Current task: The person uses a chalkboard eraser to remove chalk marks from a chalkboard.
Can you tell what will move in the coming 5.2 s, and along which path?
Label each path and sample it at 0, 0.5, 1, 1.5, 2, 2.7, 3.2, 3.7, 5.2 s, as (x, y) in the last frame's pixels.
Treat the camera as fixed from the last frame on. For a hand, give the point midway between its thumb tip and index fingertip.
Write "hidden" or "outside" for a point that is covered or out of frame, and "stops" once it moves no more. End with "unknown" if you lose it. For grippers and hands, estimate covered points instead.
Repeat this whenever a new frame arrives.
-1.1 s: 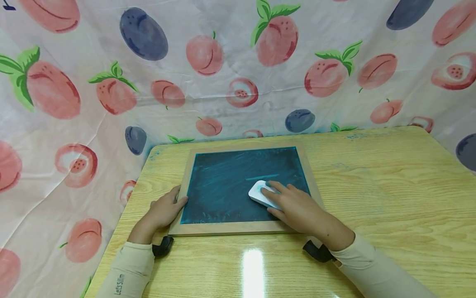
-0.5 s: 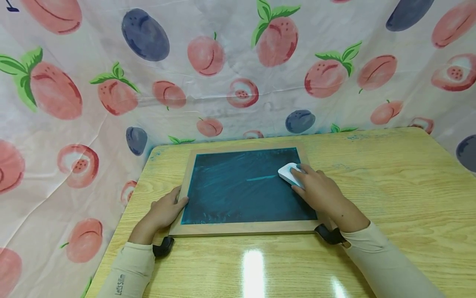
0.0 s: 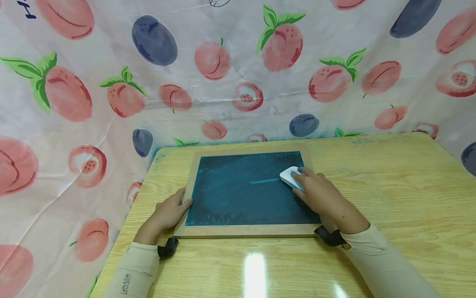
white chalkboard eraser: (294, 178) (255, 193) (274, 181) (289, 174) (281, 176) (256, 189) (282, 174) (276, 178) (279, 173)
right hand: (292, 181) (257, 198) (275, 184) (289, 177) (280, 180) (258, 194) (282, 177) (276, 182) (280, 177)

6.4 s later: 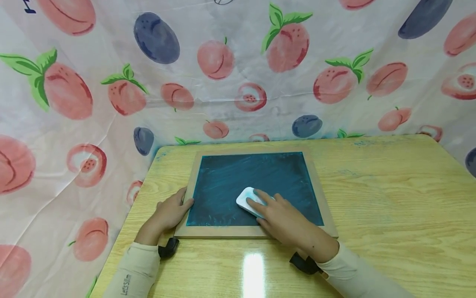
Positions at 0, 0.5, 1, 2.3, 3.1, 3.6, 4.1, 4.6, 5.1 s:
white chalkboard eraser: (251, 201) (292, 177) (280, 187) (297, 195) (293, 197) (303, 189) (282, 211) (304, 194) (312, 176)
right hand: (254, 209) (290, 183) (279, 193) (296, 203) (293, 203) (301, 196) (284, 219) (304, 200) (313, 181)

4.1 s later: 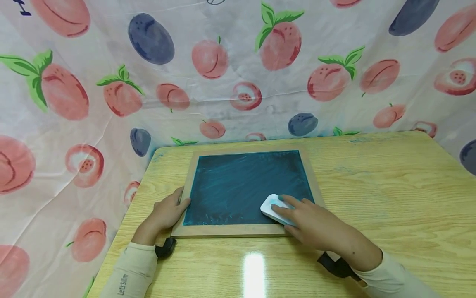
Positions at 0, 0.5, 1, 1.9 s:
white chalkboard eraser: (277, 209) (299, 192) (307, 174) (333, 175)
right hand: (279, 216) (299, 197) (308, 178) (330, 180)

